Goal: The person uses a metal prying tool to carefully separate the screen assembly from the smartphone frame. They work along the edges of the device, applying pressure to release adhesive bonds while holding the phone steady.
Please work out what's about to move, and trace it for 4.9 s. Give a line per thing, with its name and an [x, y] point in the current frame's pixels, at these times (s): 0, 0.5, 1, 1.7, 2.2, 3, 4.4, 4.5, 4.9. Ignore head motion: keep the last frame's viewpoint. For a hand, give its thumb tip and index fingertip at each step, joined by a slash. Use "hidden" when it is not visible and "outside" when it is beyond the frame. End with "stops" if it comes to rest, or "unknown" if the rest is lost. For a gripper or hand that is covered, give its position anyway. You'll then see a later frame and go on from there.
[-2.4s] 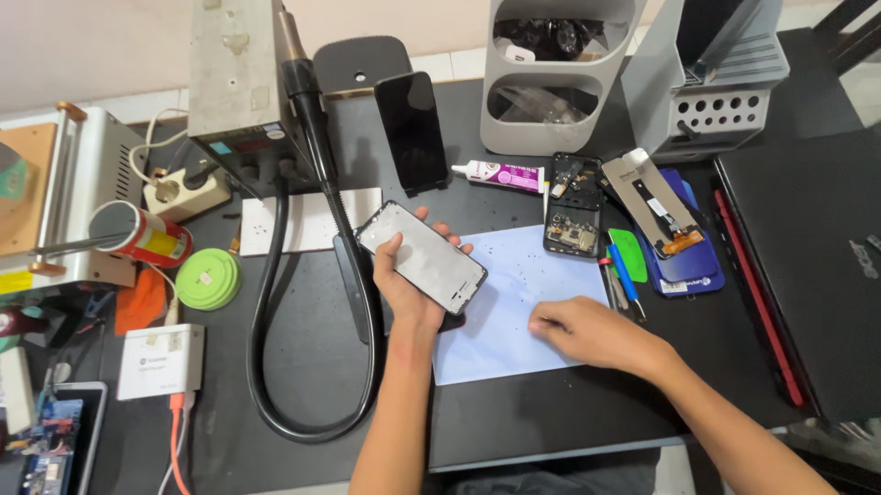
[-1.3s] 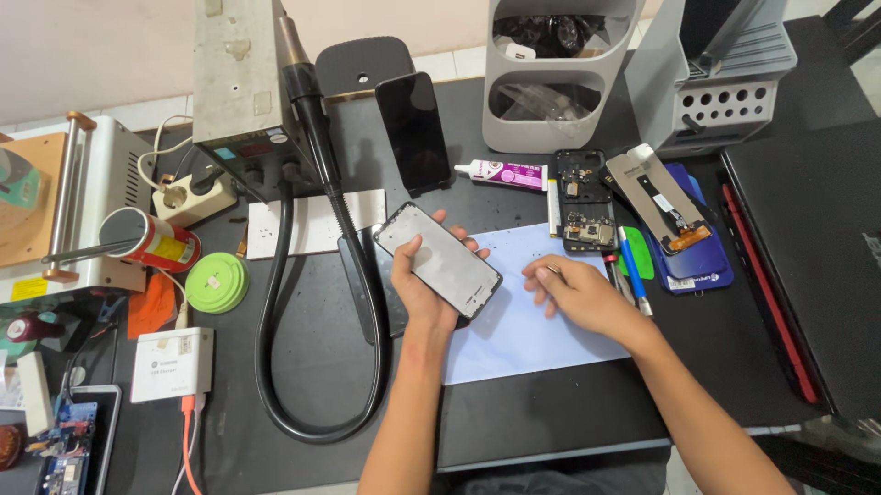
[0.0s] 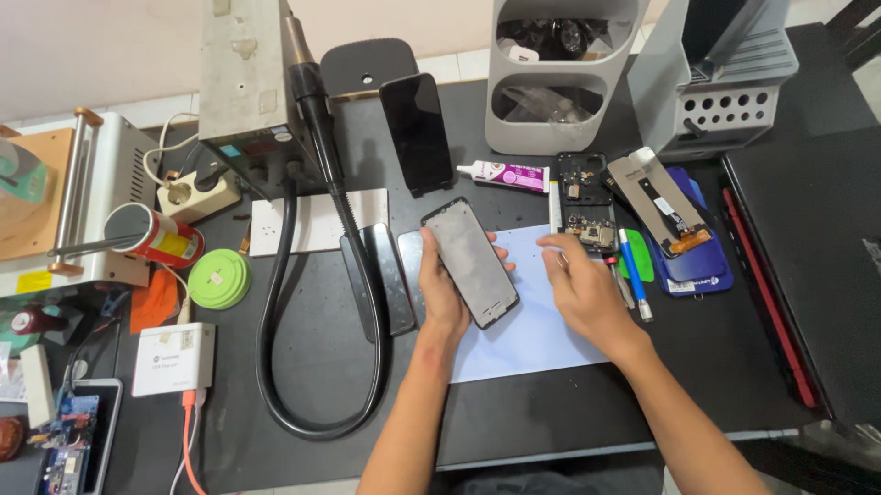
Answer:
curved metal tweezers: [563, 260] [562, 317] [566, 346] [563, 343] [556, 340] [560, 333] [538, 314] stops
left hand: [419, 231]/[477, 219] [433, 245]/[498, 249] [436, 242]/[499, 248] [436, 240]/[499, 246] [434, 232]/[498, 247] stops
right hand: [548, 263]/[544, 250] [552, 318]/[550, 293] [555, 332]/[555, 316] [551, 326]/[549, 310] [548, 327]/[542, 304] [548, 316]/[547, 300] [528, 302]/[526, 283] stops

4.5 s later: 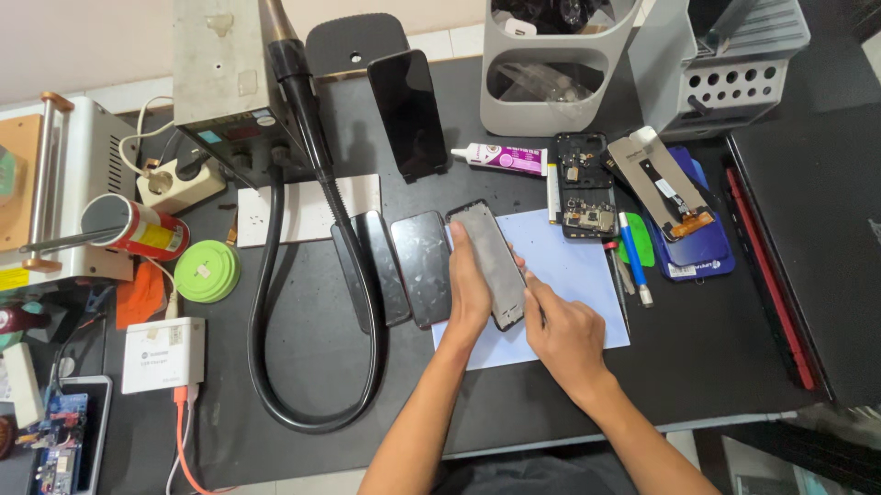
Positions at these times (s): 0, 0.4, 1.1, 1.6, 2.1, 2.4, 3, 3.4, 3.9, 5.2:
curved metal tweezers: [538, 308] [543, 308] [546, 315] [547, 305] [543, 296] [561, 265] [551, 260] [551, 261] [560, 265] [558, 310]
left hand: [449, 225]/[509, 245] [449, 224]/[507, 243] [448, 223]/[500, 237] [447, 226]/[493, 232] [450, 225]/[500, 236] [441, 224]/[502, 228] [443, 225]/[506, 234] [458, 228]/[512, 234] [452, 228]/[502, 226] [449, 233]/[470, 206]
right hand: [529, 295]/[528, 277] [533, 294]/[531, 282] [535, 304]/[534, 293] [535, 300]/[535, 288] [529, 290]/[533, 276] [542, 266]/[545, 255] [526, 273]/[529, 268] [529, 263]/[536, 265] [534, 275]/[534, 270] [547, 305]/[547, 283]

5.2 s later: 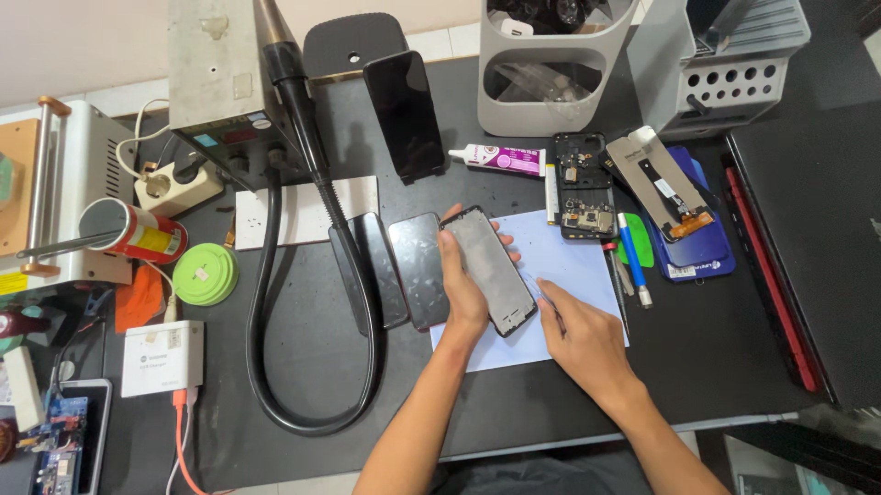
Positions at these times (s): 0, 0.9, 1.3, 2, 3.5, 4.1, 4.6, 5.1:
curved metal tweezers: [553, 311] [544, 311] [543, 302] [546, 304] [548, 262] [558, 264] [561, 268] [575, 266]
right hand: [542, 305]/[542, 283] [536, 299]/[532, 278] [535, 289]/[532, 271] [535, 292]/[532, 277] [520, 267]/[528, 265] [526, 269]/[535, 260] [531, 275]/[537, 265] [547, 260]/[543, 263]

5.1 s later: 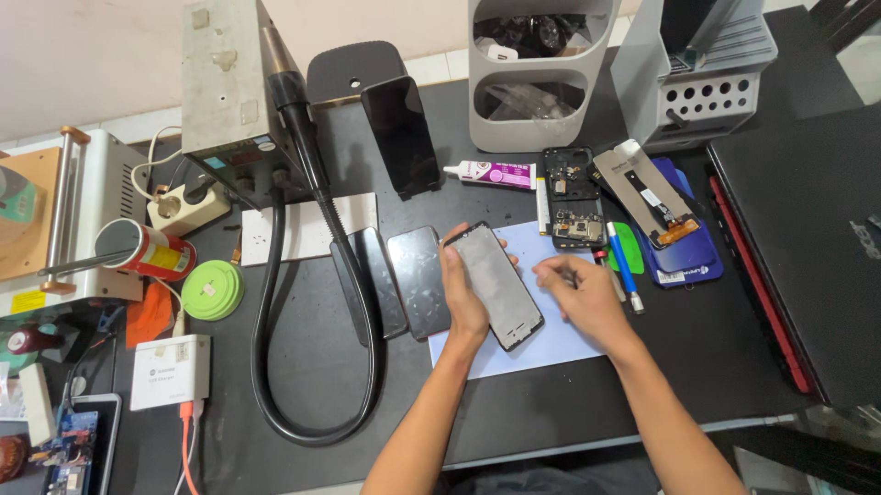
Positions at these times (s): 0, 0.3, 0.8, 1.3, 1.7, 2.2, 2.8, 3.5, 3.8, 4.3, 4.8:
curved metal tweezers: [569, 278] [556, 284] [554, 287] [540, 292] [567, 282] [548, 288] [564, 280] [549, 302] stops
right hand: [541, 273]/[537, 276] [528, 286]/[532, 279] [527, 285]/[531, 283] [524, 284]/[527, 279] [547, 268]/[548, 277] [524, 280]/[529, 282] [547, 274]/[547, 257] [535, 297]/[538, 286] stops

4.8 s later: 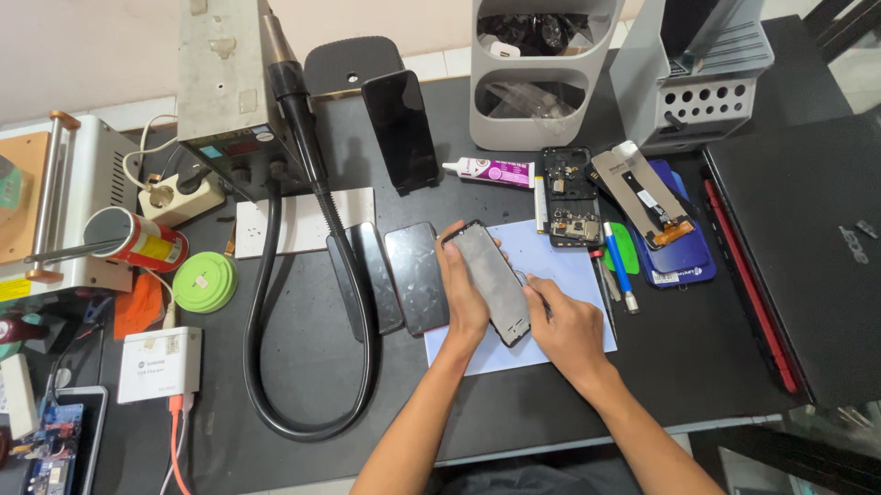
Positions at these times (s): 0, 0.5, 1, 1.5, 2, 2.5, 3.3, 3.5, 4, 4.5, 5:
curved metal tweezers: [541, 301] [541, 301] [548, 289] [540, 265] [532, 269] [545, 269] [545, 275] [560, 270] [568, 277] [574, 297] [574, 297]
blue-handled brush tool: [618, 265] [618, 265] [618, 265] [618, 265] [618, 265] [618, 265] [618, 265] [618, 265] [618, 265] [620, 259] [650, 249]
left hand: [446, 245]/[466, 224] [444, 246]/[464, 224] [445, 243]/[467, 223] [445, 243]/[469, 223] [448, 242]/[474, 221] [447, 237]/[476, 220] [452, 238]/[484, 223] [456, 238]/[487, 223] [421, 234]/[454, 212] [429, 234]/[463, 215] [448, 231]/[480, 219]
right hand: [528, 291]/[530, 283] [526, 294]/[530, 284] [536, 288]/[545, 277] [515, 275]/[523, 268] [522, 274]/[524, 271] [526, 270]/[527, 268] [522, 281]/[528, 274] [540, 267]/[542, 259] [559, 282]/[567, 271] [622, 276]/[636, 265] [636, 266]/[639, 261]

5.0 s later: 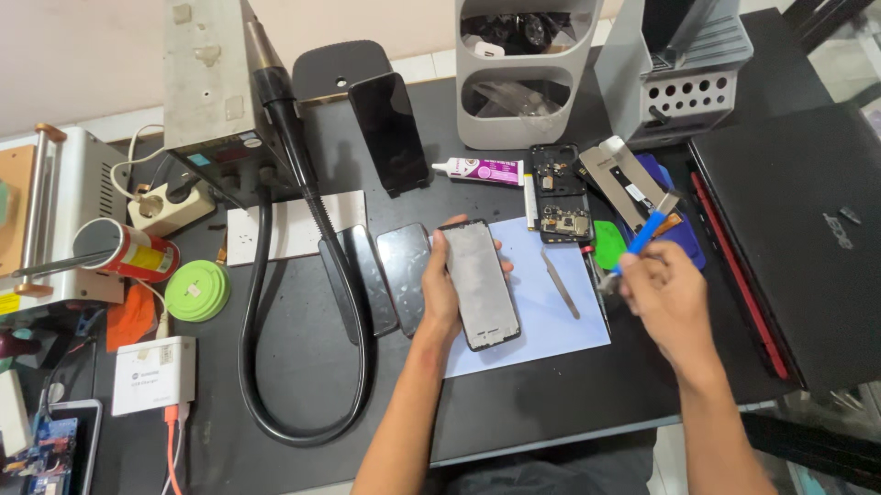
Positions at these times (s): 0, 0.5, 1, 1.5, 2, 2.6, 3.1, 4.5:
blue-handled brush tool: [637, 243] [536, 243] [532, 262] [545, 246] [543, 257] [542, 245] [535, 253] [528, 225]
left hand: [436, 231]/[468, 218] [454, 236]/[480, 228] [454, 234]/[481, 227] [454, 234]/[481, 227] [456, 235]/[483, 227] [455, 234]/[484, 229] [455, 234]/[484, 228] [450, 243]/[485, 227]
right hand: [623, 260]/[627, 255] [524, 259]/[527, 257] [516, 273]/[518, 276] [527, 259]/[527, 264] [523, 265]/[523, 270] [530, 244]/[525, 232] [524, 254]/[523, 243] [503, 230]/[503, 233]

